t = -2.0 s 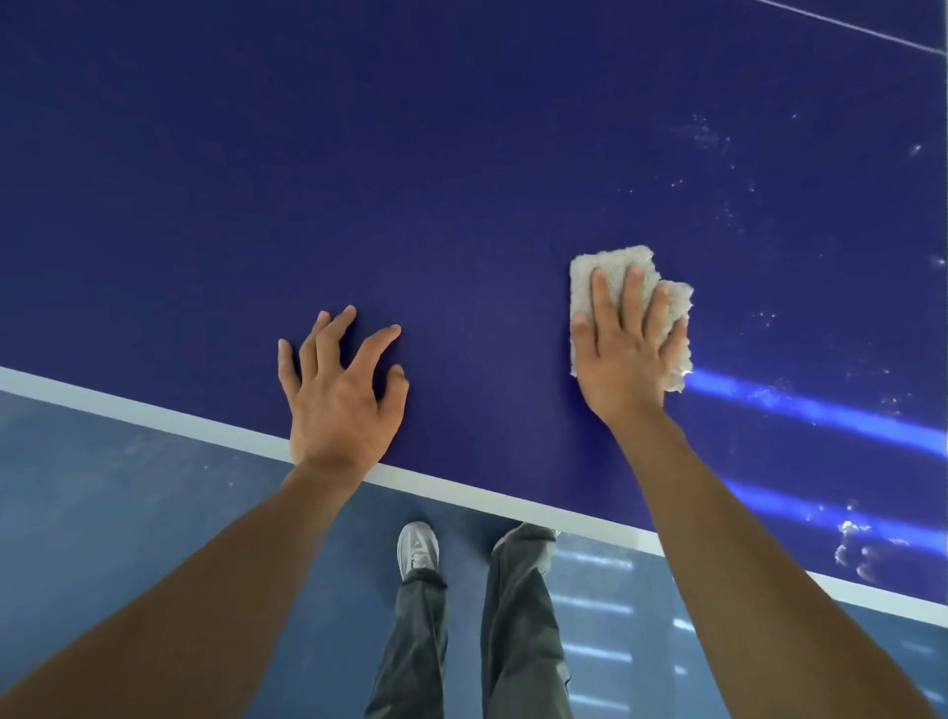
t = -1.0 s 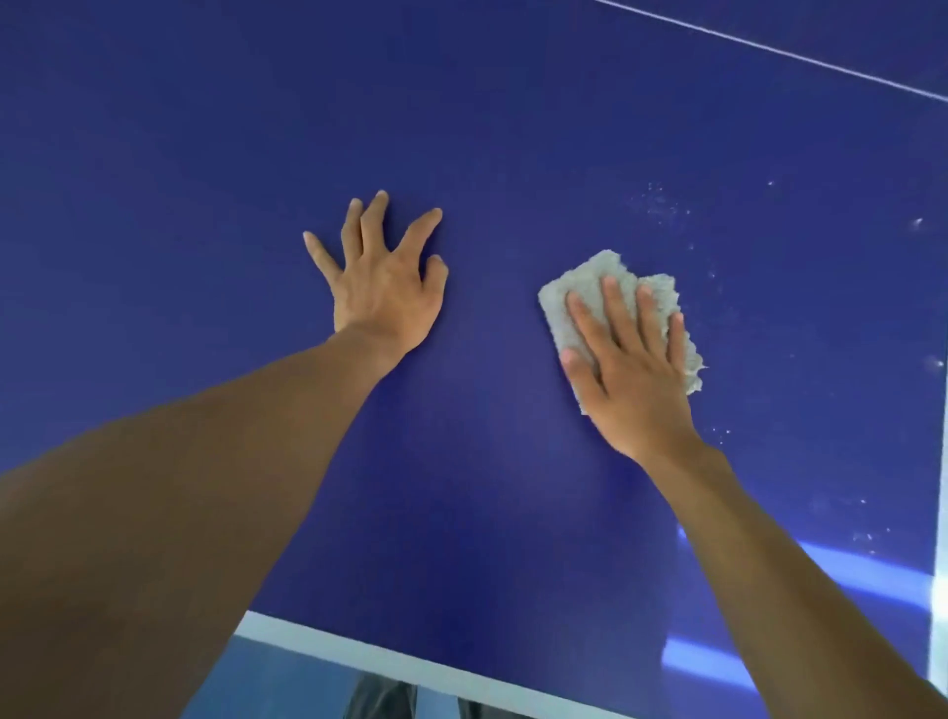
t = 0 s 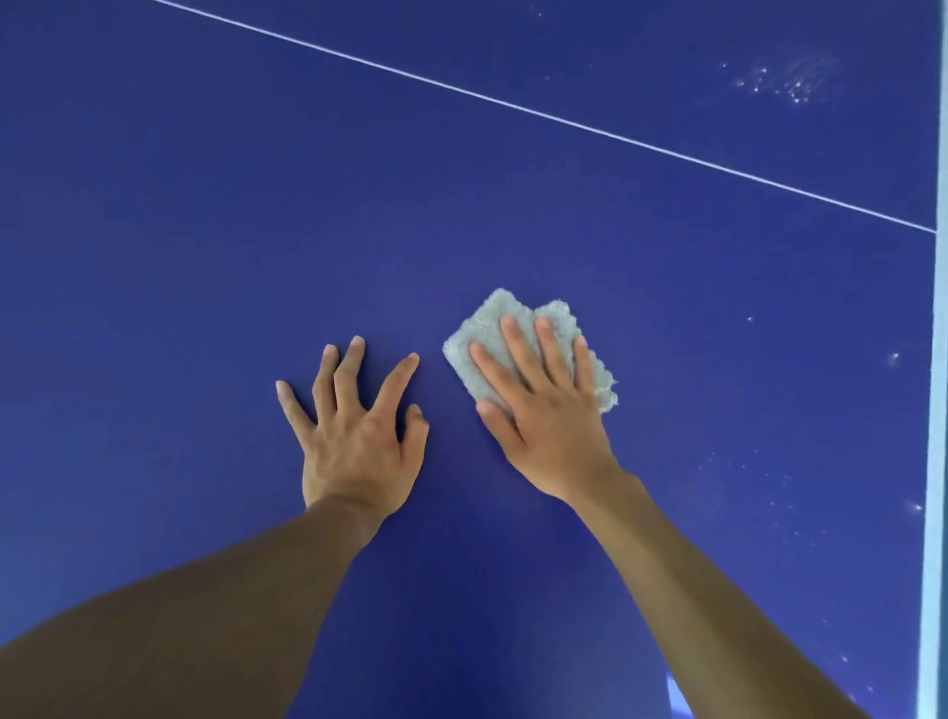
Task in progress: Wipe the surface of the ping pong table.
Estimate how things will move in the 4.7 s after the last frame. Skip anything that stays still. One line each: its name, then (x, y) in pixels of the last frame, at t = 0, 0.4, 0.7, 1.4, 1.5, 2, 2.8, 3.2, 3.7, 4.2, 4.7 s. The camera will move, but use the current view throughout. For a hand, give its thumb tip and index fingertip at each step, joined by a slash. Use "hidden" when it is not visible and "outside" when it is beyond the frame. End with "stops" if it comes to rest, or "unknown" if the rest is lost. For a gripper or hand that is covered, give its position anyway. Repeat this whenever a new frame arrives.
light gray cleaning cloth: (529, 359) (638, 199) (525, 285) (524, 413) (544, 449) (435, 604) outside outside outside outside outside
left hand: (407, 408)/(402, 359) (407, 409)/(402, 360) (405, 408)/(401, 361) (408, 408)/(403, 359) (407, 407)/(404, 359) (387, 405)/(410, 365) outside/(432, 694) outside/(537, 664) outside/(532, 659) outside/(531, 660) outside/(531, 657)
right hand: (491, 400)/(485, 346) (591, 192)/(613, 154) (492, 330)/(478, 283) (488, 455)/(477, 401) (510, 494)/(490, 442) (392, 659)/(378, 597) outside outside outside outside outside/(767, 678)

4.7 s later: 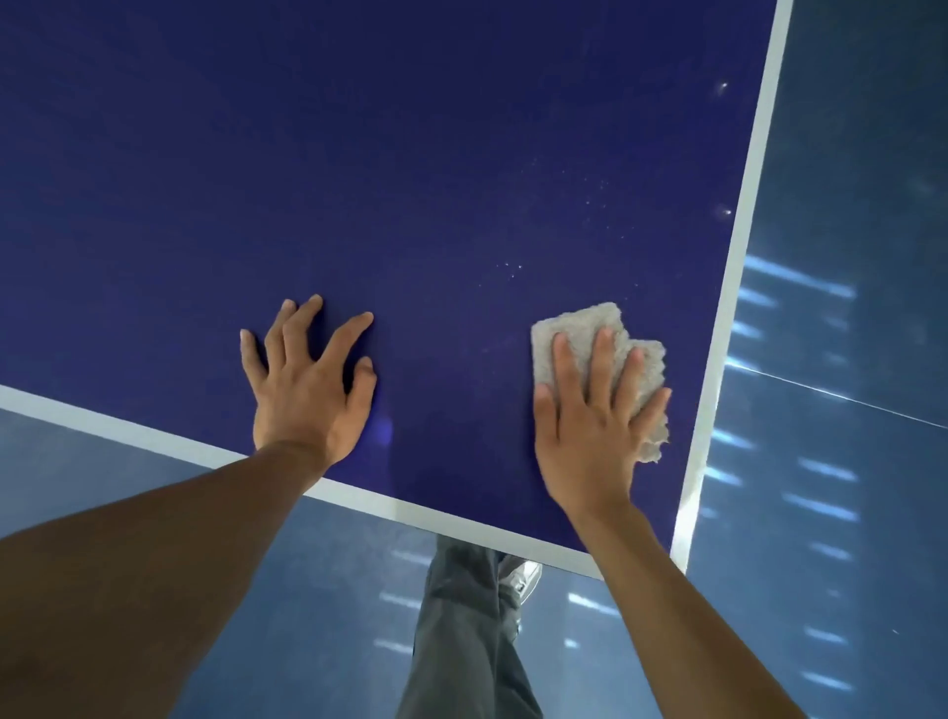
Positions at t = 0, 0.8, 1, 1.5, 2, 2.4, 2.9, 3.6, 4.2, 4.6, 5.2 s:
light gray cleaning cloth: (598, 381) (486, 340) (533, 365) (488, 368) (574, 228) (635, 209) (501, 428) (552, 422) (686, 278) (683, 173) (642, 105)
left hand: (359, 360)/(357, 318) (359, 360)/(357, 315) (360, 358)/(359, 316) (358, 358)/(358, 317) (357, 358)/(357, 317) (358, 358)/(358, 318) (343, 354)/(336, 316) (343, 352)/(338, 314) (546, 209)/(537, 170) (564, 195)/(538, 166) (562, 193)/(534, 170)
right hand: (548, 388)/(567, 338) (447, 367)/(447, 318) (494, 400)/(488, 350) (459, 410)/(445, 359) (531, 227)/(553, 185) (595, 200)/(619, 164) (478, 481)/(451, 433) (531, 475)/(502, 427) (666, 316)/(643, 275) (652, 202)/(638, 161) (617, 134)/(597, 97)

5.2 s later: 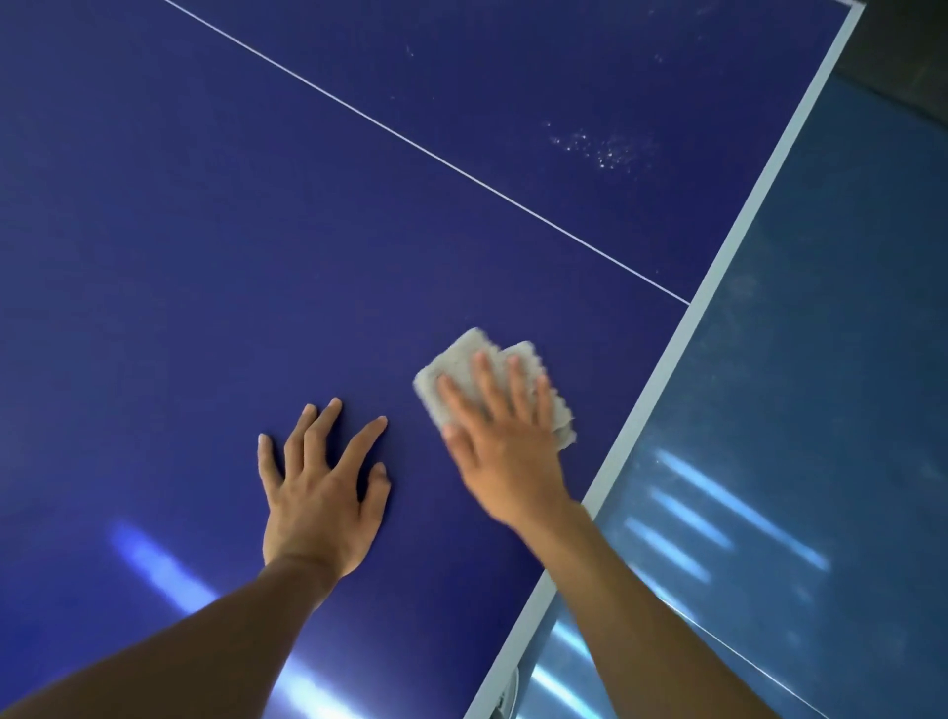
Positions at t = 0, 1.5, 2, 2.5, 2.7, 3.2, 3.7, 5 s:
light gray cleaning cloth: (493, 397) (517, 364) (461, 404) (589, 329) (556, 342) (684, 245) (695, 224) (735, 135)
left hand: (372, 467)/(370, 423) (371, 464)/(371, 422) (357, 461)/(364, 420) (355, 461)/(358, 422) (356, 455)/(352, 425) (539, 272)/(521, 241) (544, 263)/(519, 245) (547, 258)/(512, 255)
right hand: (456, 420)/(452, 374) (482, 391)/(478, 349) (433, 441)/(420, 395) (552, 342)/(555, 303) (523, 372)/(511, 330) (655, 269)/(644, 234) (675, 253)/(657, 222) (717, 156)/(696, 141)

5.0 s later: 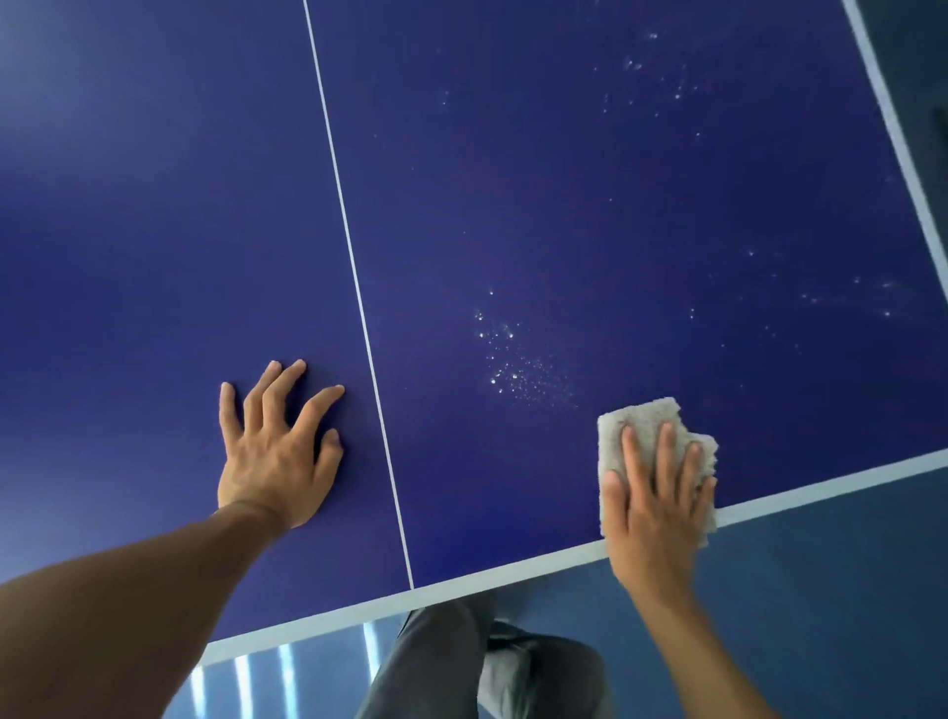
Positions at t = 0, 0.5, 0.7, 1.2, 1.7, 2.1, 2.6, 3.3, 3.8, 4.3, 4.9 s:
light gray cleaning cloth: (656, 471) (560, 467) (728, 456) (756, 446) (849, 412) (940, 398) (861, 370) (877, 342) (898, 331) (840, 296) (802, 355)
left hand: (328, 430)/(326, 389) (327, 426)/(323, 387) (347, 436)/(338, 399) (664, 452)/(660, 416) (698, 438)/(678, 405) (701, 437)/(677, 404) (704, 435)/(673, 402) (692, 430)/(660, 399) (798, 443)/(759, 440) (811, 436)/(764, 439) (803, 442)/(762, 438)
right hand: (614, 474)/(631, 433) (529, 500)/(519, 451) (693, 473)/(693, 427) (729, 475)/(719, 426) (818, 426)/(806, 382) (913, 416)/(897, 373) (854, 410)/(819, 374) (888, 385)/(845, 366) (933, 368)/(887, 373) (864, 329)/(823, 330) (840, 374)/(801, 395)

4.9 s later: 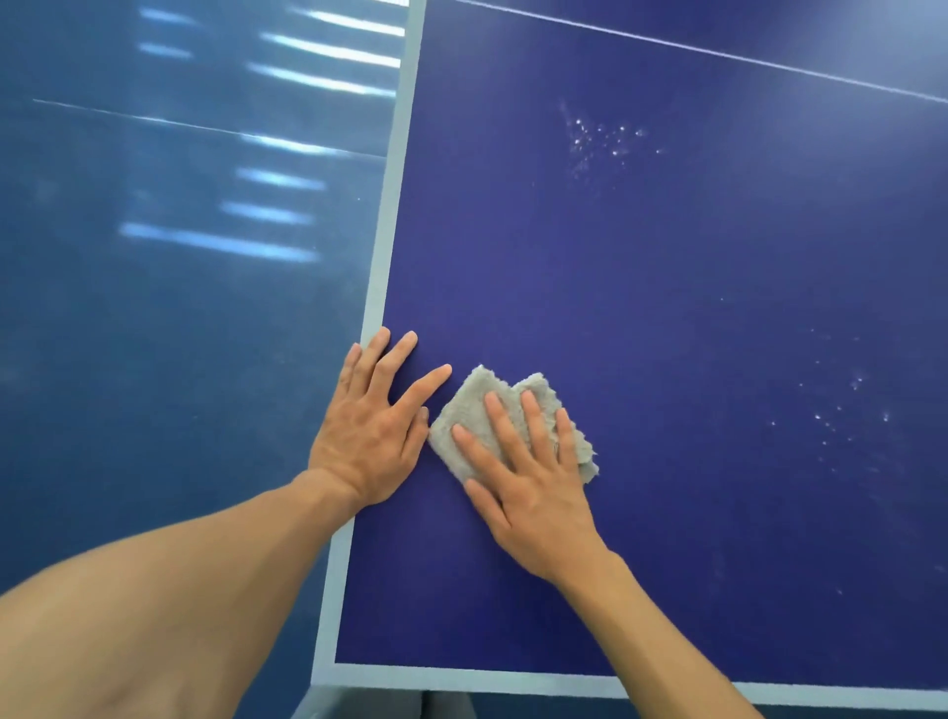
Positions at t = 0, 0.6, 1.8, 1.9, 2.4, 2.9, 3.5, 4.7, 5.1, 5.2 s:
light gray cleaning cloth: (512, 434) (508, 357) (600, 268) (597, 289) (591, 152) (638, 48) (686, 173) (563, 377) (692, 458) (671, 439)
left hand: (418, 401)/(436, 362) (409, 398)/(419, 348) (476, 211)/(475, 171) (477, 210)/(475, 169) (481, 207)/(475, 174) (479, 211)/(473, 178) (478, 211)/(473, 177) (469, 217)/(473, 163) (446, 516)/(444, 466) (450, 559)/(446, 505)
right hand: (477, 474)/(467, 423) (473, 384)/(468, 337) (566, 290)/(567, 242) (566, 322)/(555, 280) (559, 165)/(562, 119) (610, 25)/(619, 3) (649, 163)/(668, 128) (531, 413)/(511, 369) (655, 468)/(652, 413) (629, 439)/(646, 388)

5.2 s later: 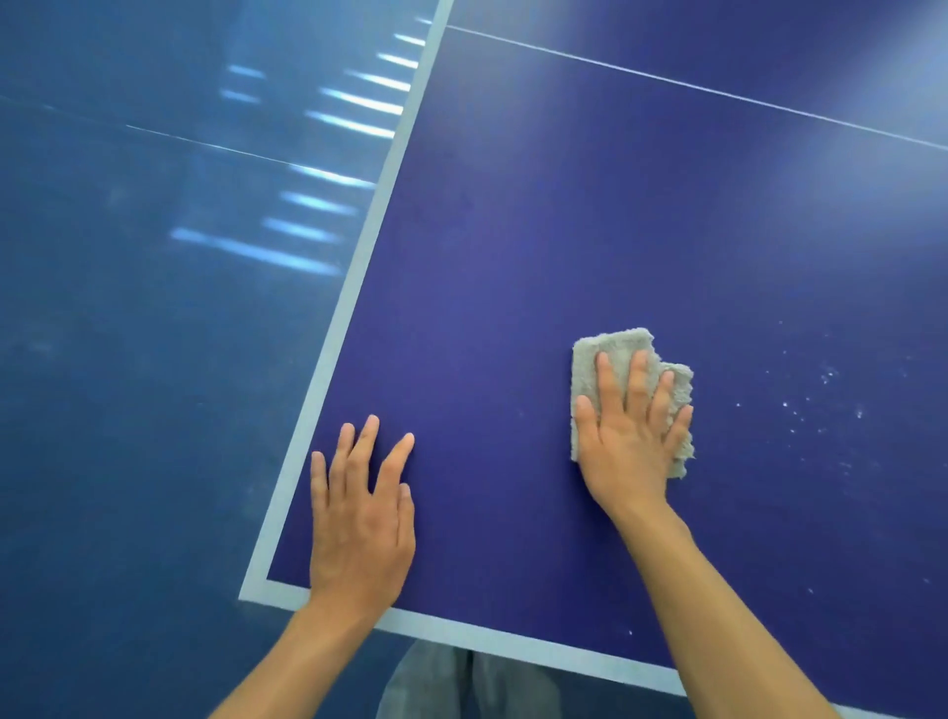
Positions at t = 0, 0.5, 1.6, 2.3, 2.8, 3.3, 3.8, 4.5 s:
light gray cleaning cloth: (630, 403) (632, 570) (673, 564) (702, 455) (740, 338) (804, 397) (758, 384) (790, 227)
left hand: (397, 489)/(403, 441) (398, 492)/(394, 448) (554, 433)/(557, 390) (558, 433)/(554, 392) (562, 435)/(551, 395) (565, 435)/(549, 397) (576, 401)/(560, 368) (627, 268)/(614, 238)
right hand: (588, 399)/(608, 354) (590, 611)/(578, 548) (643, 612)/(623, 552) (673, 492)/(655, 439) (699, 330)/(714, 293) (760, 403)/(767, 356) (722, 411)/(716, 363) (752, 240)/(759, 200)

